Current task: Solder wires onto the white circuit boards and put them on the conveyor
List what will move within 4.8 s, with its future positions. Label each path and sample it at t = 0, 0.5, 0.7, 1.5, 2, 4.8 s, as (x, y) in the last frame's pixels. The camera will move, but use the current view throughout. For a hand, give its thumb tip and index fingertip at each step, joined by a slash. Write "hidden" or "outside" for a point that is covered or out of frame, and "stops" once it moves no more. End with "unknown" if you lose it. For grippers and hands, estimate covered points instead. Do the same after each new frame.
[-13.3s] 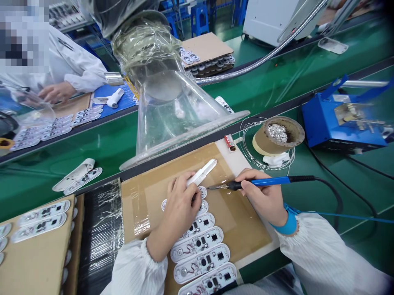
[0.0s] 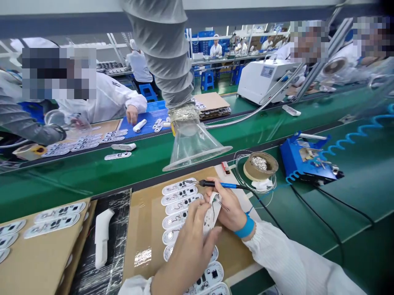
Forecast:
blue soldering iron: (222, 185) (227, 187) (225, 195) (235, 216) (236, 205) (238, 191)
white plastic handle housing: (211, 215) (229, 230) (234, 250) (209, 241) (209, 238) (201, 184)
left hand: (212, 227)/(212, 205) (219, 207)/(225, 209) (223, 219)/(228, 223) (200, 236)/(203, 239) (199, 242)/(200, 248) (193, 205)/(201, 202)
right hand: (216, 177)/(208, 179) (221, 181)/(211, 184) (219, 189)/(209, 188) (213, 219)/(214, 202) (215, 204)/(217, 193) (227, 192)/(226, 189)

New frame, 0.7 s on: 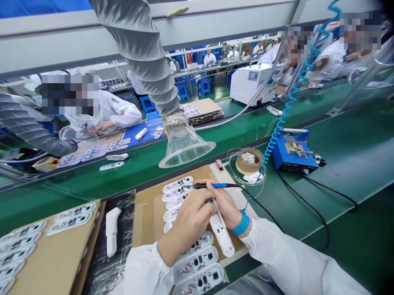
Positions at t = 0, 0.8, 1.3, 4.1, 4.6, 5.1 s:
blue soldering iron: (214, 186) (222, 202) (223, 193) (228, 183) stops
white plastic handle housing: (220, 229) (201, 225) (201, 221) (197, 181) stops
left hand: (212, 205)/(215, 208) (194, 222)/(196, 223) (192, 224)/(193, 230) (191, 200)/(198, 197) stops
right hand: (207, 181)/(201, 182) (203, 205)/(206, 193) (205, 193)/(207, 185) (219, 185)/(218, 183) stops

